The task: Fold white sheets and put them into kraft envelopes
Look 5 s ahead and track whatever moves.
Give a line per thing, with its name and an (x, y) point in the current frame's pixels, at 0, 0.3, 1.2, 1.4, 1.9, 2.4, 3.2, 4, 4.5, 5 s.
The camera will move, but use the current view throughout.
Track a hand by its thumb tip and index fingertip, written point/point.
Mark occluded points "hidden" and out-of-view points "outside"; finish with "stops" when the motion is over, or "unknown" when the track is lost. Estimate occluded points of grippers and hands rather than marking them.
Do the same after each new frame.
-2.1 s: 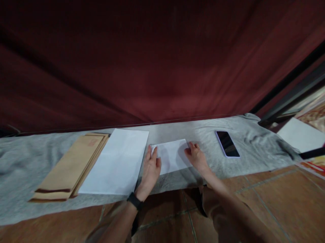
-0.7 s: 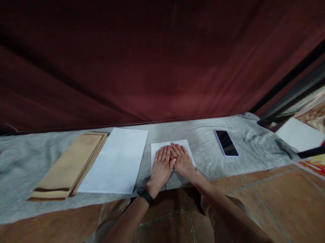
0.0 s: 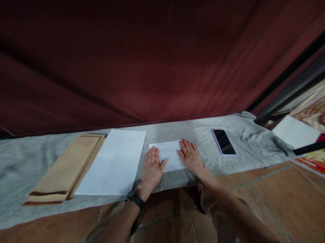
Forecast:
folded white paper sheet: (170, 156) (170, 156) (170, 156) (170, 156) (169, 157) (170, 156) (170, 154) (168, 150) (172, 148) (183, 137)
left hand: (164, 161)/(157, 150) (160, 162)/(154, 151) (167, 167)/(163, 154) (165, 167)/(161, 155) (165, 165)/(162, 153) (158, 161)/(155, 152) (154, 157)/(145, 146) (156, 157)/(152, 149) (146, 147)/(152, 148) (160, 154)/(156, 147)
right hand: (180, 152)/(180, 142) (184, 150)/(185, 141) (178, 156)/(177, 145) (180, 154)/(181, 144) (179, 155)/(178, 145) (176, 161)/(173, 150) (171, 170)/(166, 157) (181, 155)/(172, 152) (185, 154)/(176, 145) (191, 143)/(188, 141)

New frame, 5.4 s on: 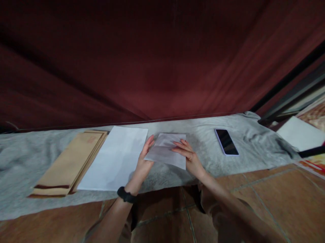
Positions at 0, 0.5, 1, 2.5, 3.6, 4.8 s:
folded white paper sheet: (168, 151) (167, 158) (166, 152) (165, 150) stops
left hand: (160, 151)/(154, 138) (156, 173)/(168, 167) (158, 166)/(160, 165) (154, 155)/(153, 157) (154, 152)/(151, 151) (153, 152)/(151, 151)
right hand: (179, 154)/(171, 151) (179, 166)/(172, 163) (180, 162)/(175, 159) (180, 151)/(181, 154) (179, 148)/(181, 152) (178, 147)/(181, 151)

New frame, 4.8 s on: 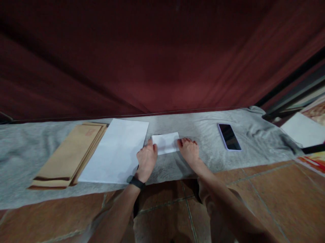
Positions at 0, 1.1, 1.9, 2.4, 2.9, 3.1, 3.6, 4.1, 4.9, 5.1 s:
left hand: (154, 145)/(151, 144) (154, 145)/(151, 143) (154, 146)/(150, 143) (157, 147)/(158, 143) (170, 152)/(165, 140) (168, 152)/(163, 140) (162, 151)/(157, 141) (161, 150)/(158, 139) (166, 148)/(164, 137) (164, 148)/(161, 138)
right hand: (180, 141)/(182, 145) (173, 143)/(171, 139) (166, 150)/(164, 141) (166, 150)/(164, 141) (169, 151)/(166, 141) (172, 149)/(170, 139) (177, 147)/(178, 137) (175, 144)/(175, 135) (167, 146)/(167, 137) (169, 146)/(170, 136)

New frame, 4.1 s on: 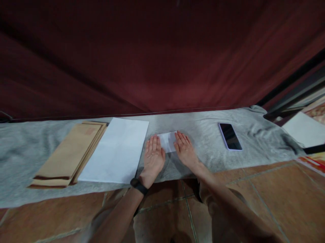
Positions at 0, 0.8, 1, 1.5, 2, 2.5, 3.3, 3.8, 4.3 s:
left hand: (161, 150)/(158, 138) (166, 147)/(165, 137) (164, 147)/(162, 137) (161, 149)/(158, 138) (160, 149)/(158, 138) (160, 150)/(157, 138) (171, 150)/(167, 139) (164, 150)/(160, 139) (162, 151)/(158, 139)
right hand: (175, 144)/(175, 134) (167, 145)/(168, 136) (169, 145)/(170, 135) (176, 145)/(176, 135) (167, 151)/(165, 140) (172, 149)/(172, 138) (175, 149)/(174, 138) (177, 146)/(178, 136) (172, 147)/(171, 137)

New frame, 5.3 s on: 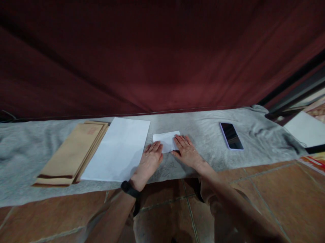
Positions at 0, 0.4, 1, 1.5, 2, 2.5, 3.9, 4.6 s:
folded white paper sheet: (167, 142) (167, 140) (172, 134) (173, 144) stops
left hand: (160, 154)/(163, 146) (161, 150)/(165, 147) (164, 145)/(160, 135) (161, 146)/(162, 139) (160, 143)/(159, 132) (170, 145)/(169, 138) (165, 155)/(161, 143) (165, 154)/(162, 142)
right hand: (172, 152)/(174, 139) (175, 150)/(171, 142) (177, 141)/(173, 141) (187, 140)/(187, 136) (177, 146)/(173, 138) (170, 154)/(167, 143) (184, 146)/(185, 136) (172, 151)/(170, 141)

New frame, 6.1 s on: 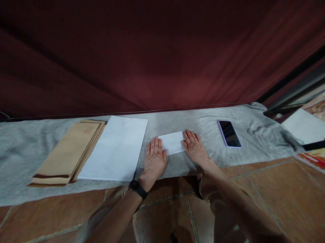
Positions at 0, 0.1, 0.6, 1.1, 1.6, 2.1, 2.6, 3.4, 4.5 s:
left hand: (165, 151)/(161, 140) (165, 152)/(162, 141) (166, 155)/(168, 145) (164, 155)/(168, 144) (165, 153)/(164, 143) (170, 150)/(169, 138) (167, 149)/(164, 137) (164, 150)/(160, 138) (162, 150)/(158, 139)
right hand: (184, 143)/(184, 133) (184, 142)/(184, 132) (171, 151)/(166, 141) (179, 146)/(178, 136) (184, 142)/(184, 133) (172, 147)/(169, 138) (174, 146)/(174, 136) (182, 144)/(182, 134) (185, 141)/(186, 140)

